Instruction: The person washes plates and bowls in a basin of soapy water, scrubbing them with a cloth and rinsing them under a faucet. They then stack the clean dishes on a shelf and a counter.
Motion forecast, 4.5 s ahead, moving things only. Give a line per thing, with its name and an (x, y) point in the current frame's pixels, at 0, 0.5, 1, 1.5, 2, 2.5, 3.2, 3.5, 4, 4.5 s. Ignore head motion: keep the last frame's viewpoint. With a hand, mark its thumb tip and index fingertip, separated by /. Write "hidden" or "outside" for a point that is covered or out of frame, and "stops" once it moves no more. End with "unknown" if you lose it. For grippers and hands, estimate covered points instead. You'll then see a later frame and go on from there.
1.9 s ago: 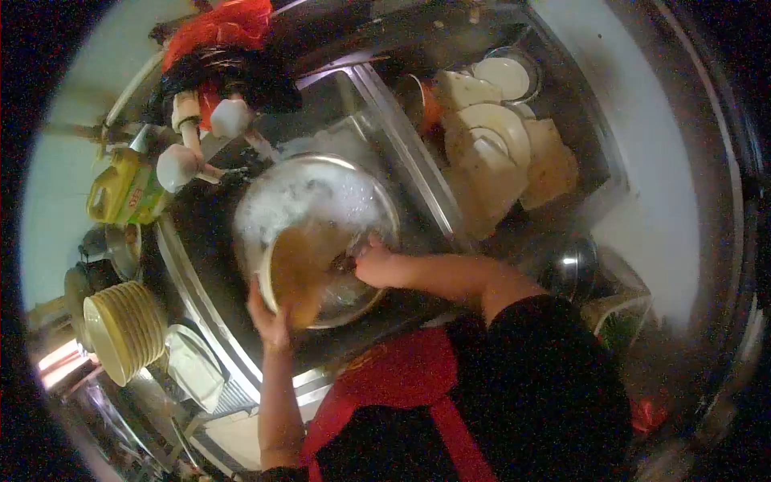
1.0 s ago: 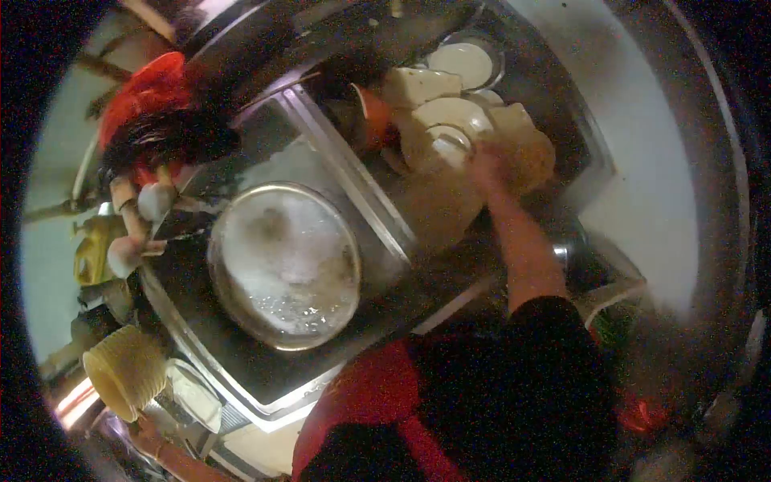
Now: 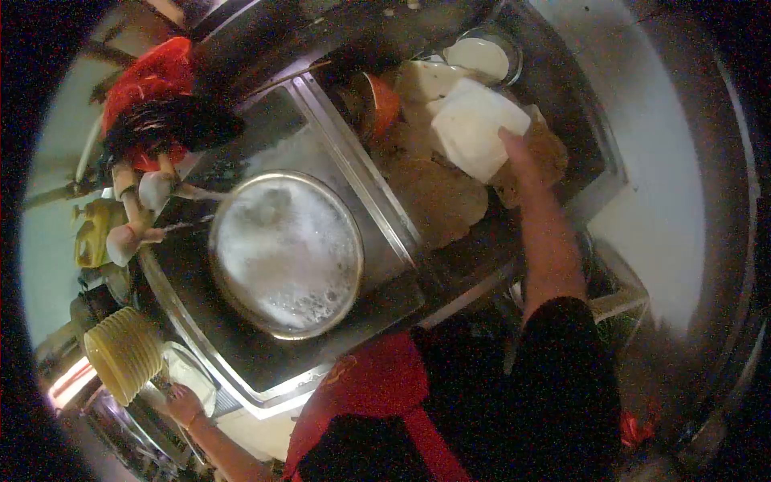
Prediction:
white square plate and round plate: (472, 128) (450, 120) (409, 165) (287, 279) hidden hidden hidden hidden hidden hidden
cream rectangular plates: hidden hidden hidden (447, 148) (447, 148) (443, 120) (437, 112) (471, 123) (276, 230) (277, 272)
left hand: (166, 392)/(171, 383) (180, 383)/(184, 375) (220, 361)/(218, 350) (259, 373)/(252, 362) (274, 353)/(272, 349) (277, 351)/(274, 348) (276, 349)/(272, 347) (276, 353)/(273, 350) stops
right hand: (505, 121)/(502, 121) (474, 124)/(482, 126) (487, 168)/(496, 146) (295, 242)/(289, 213) (438, 201)/(443, 194) (457, 129)/(461, 124) (441, 137)/(441, 135) (493, 138)/(500, 129) (311, 241)/(305, 225) (370, 173)/(367, 155)

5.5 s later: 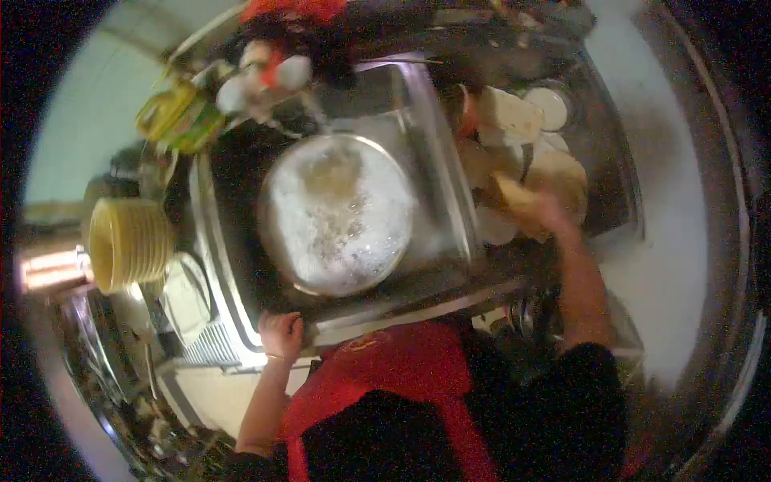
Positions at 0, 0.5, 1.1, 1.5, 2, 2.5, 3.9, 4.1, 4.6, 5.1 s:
yellow rectangular plate: (520, 202) (381, 222) (333, 201) (333, 201) hidden hidden hidden hidden hidden hidden
beige rectangular plate and white square plate: (510, 117) (510, 117) (510, 117) (505, 112) (529, 122) (403, 185) hidden hidden hidden hidden
orange bowl with cream inside: (465, 112) (465, 112) (465, 112) (465, 112) (465, 112) hidden (540, 137) (570, 145) (321, 205) (279, 217)
left hand: (298, 321)/(296, 317) (283, 338)/(280, 333) (343, 316)/(338, 313) (365, 295)/(362, 297) (363, 294)/(359, 297) (361, 311)/(357, 311) (360, 305)/(356, 306) stops
right hand: (526, 205)/(531, 201) (395, 238)/(388, 232) (513, 166)/(509, 163) (520, 129)/(510, 133) (547, 122)/(541, 123) (444, 174)/(435, 166) (531, 143)/(559, 134) (591, 156)/(597, 150) (344, 181)/(338, 179) (502, 126)/(504, 122)

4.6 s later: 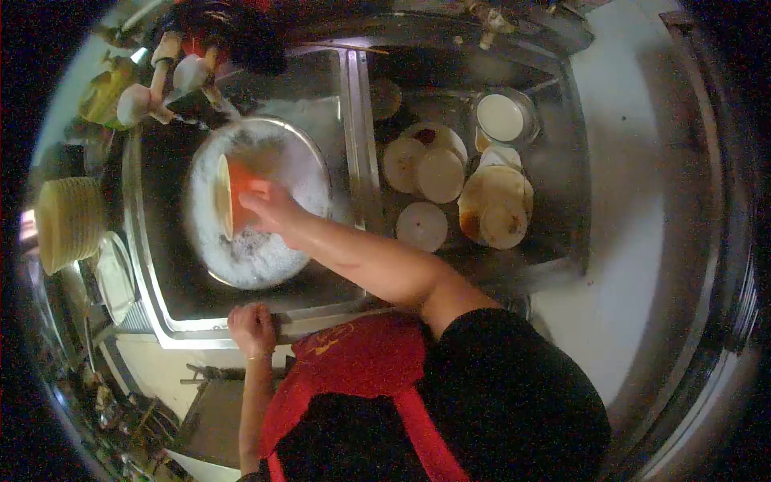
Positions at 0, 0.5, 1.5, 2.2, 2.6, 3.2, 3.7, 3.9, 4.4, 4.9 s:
orange bowl with cream inside: (239, 196) (194, 205) stops
large round white plate: (434, 152) (431, 151) (488, 131) (246, 194) (246, 194) hidden hidden hidden hidden hidden
stained yellow plate and white square plate: (495, 205) (495, 205) (495, 205) (495, 205) (488, 205) (481, 202) (488, 206) (544, 155) (280, 189) (248, 199)
right hand: (237, 194)/(237, 187) (452, 131)/(455, 126) (526, 180)/(526, 166) (365, 177)/(364, 166) (509, 177)/(515, 168) (488, 180)/(488, 156) (513, 201)/(522, 189) (573, 176)/(580, 168) (315, 180)/(319, 160) (296, 181)/(306, 147)

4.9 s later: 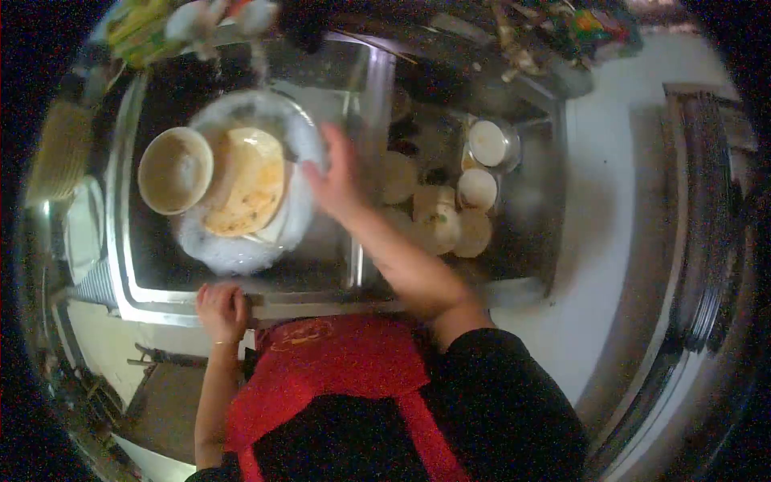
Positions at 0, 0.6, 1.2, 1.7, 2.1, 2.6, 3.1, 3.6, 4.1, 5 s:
stainless steel bowl: (494, 145) (492, 146) (524, 132) (156, 240) (99, 255) (165, 212) (199, 177) (159, 158) (176, 165) (143, 213)
grey dishcloth: hidden hidden hidden hidden (241, 244) (170, 238) (172, 180) (243, 246) (149, 197) (164, 252)
left hand: (237, 294)/(235, 290) (236, 285)/(228, 285) (241, 264)/(235, 263) (146, 289)/(149, 271) (96, 293)/(96, 277) (154, 256)/(148, 221) (174, 225)/(183, 197) (131, 198)/(128, 160) (160, 216)/(149, 174) (101, 181)/(136, 167)
right hand: (307, 161)/(327, 128) (502, 162)/(501, 160) (553, 158)/(558, 155) (202, 240)/(201, 233) (248, 227)/(254, 221) (175, 230)/(175, 225) (173, 198)/(176, 170) (260, 232)/(262, 226) (158, 205)/(150, 183) (176, 258)/(161, 241)

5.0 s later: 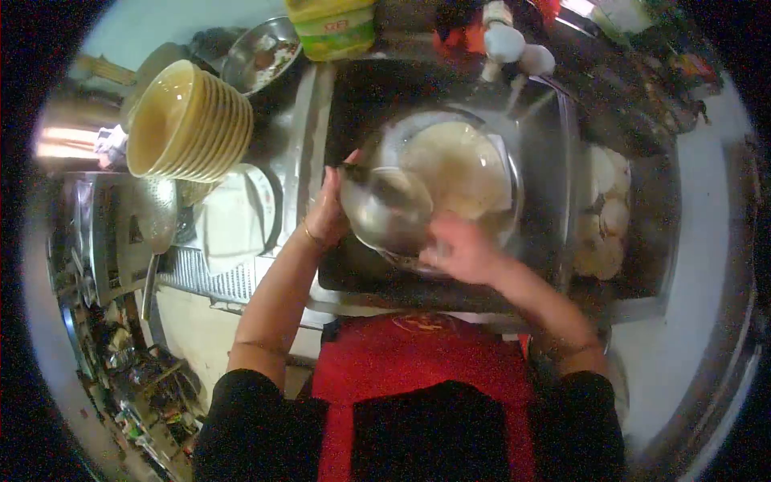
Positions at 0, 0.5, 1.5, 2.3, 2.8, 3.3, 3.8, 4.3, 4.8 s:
stainless steel bowl: (387, 211) (395, 181) (414, 178) (384, 174) (390, 175) (407, 183) (384, 190) (394, 243) (442, 271)
grey dishcloth: (422, 253) (437, 256) (428, 154) (435, 257) (427, 243) (418, 142) hidden hidden hidden
left hand: (327, 165)/(371, 161) (333, 174)/(361, 177) (363, 164)/(381, 177) (322, 176)/(352, 166) (339, 171)/(361, 169) (353, 178)/(377, 187) (316, 186)/(358, 172) (309, 226)/(362, 206) (340, 206)/(374, 205)
right hand: (434, 260)/(422, 242) (458, 245)/(458, 239) (417, 166)/(415, 158) (460, 262)/(455, 252) (435, 226)/(431, 218) (421, 142)/(424, 127) (425, 213)/(418, 191) (451, 261)/(438, 235) (456, 299)/(459, 287)

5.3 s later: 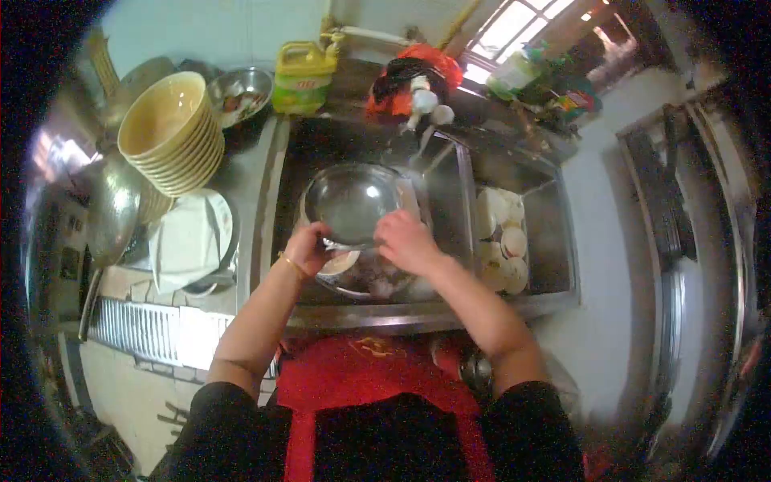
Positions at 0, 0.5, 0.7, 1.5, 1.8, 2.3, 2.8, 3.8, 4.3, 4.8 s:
orange bowl with cream inside: (337, 258) (337, 258) (337, 258) (337, 258) (337, 258) (337, 258) (337, 258) (328, 238) (352, 228) (346, 223)
stainless steel bowl: (354, 205) (419, 168) (382, 168) (411, 170) (392, 173) (379, 189) (124, 220) (137, 197) stops
grey dishcloth: (383, 287) (383, 287) (383, 287) (383, 287) (383, 287) (383, 287) (383, 287) (374, 276) (328, 212) (338, 240)
left hand: (329, 223)/(338, 220) (396, 178)/(389, 175) (355, 183)/(350, 182) (363, 174)/(368, 181) (355, 166)/(363, 177) (375, 217)/(379, 211) (130, 250)/(125, 241) (313, 239)/(294, 231) (331, 213)/(337, 219) (326, 216)/(331, 213)
right hand: (384, 244)/(381, 237) (438, 198)/(438, 192) (410, 198)/(408, 192) (427, 189)/(417, 186) (422, 191)/(411, 187) (403, 261)/(407, 242) (404, 282)/(408, 261) (366, 267)/(367, 265) (325, 237)/(322, 232) (346, 249)/(343, 245)

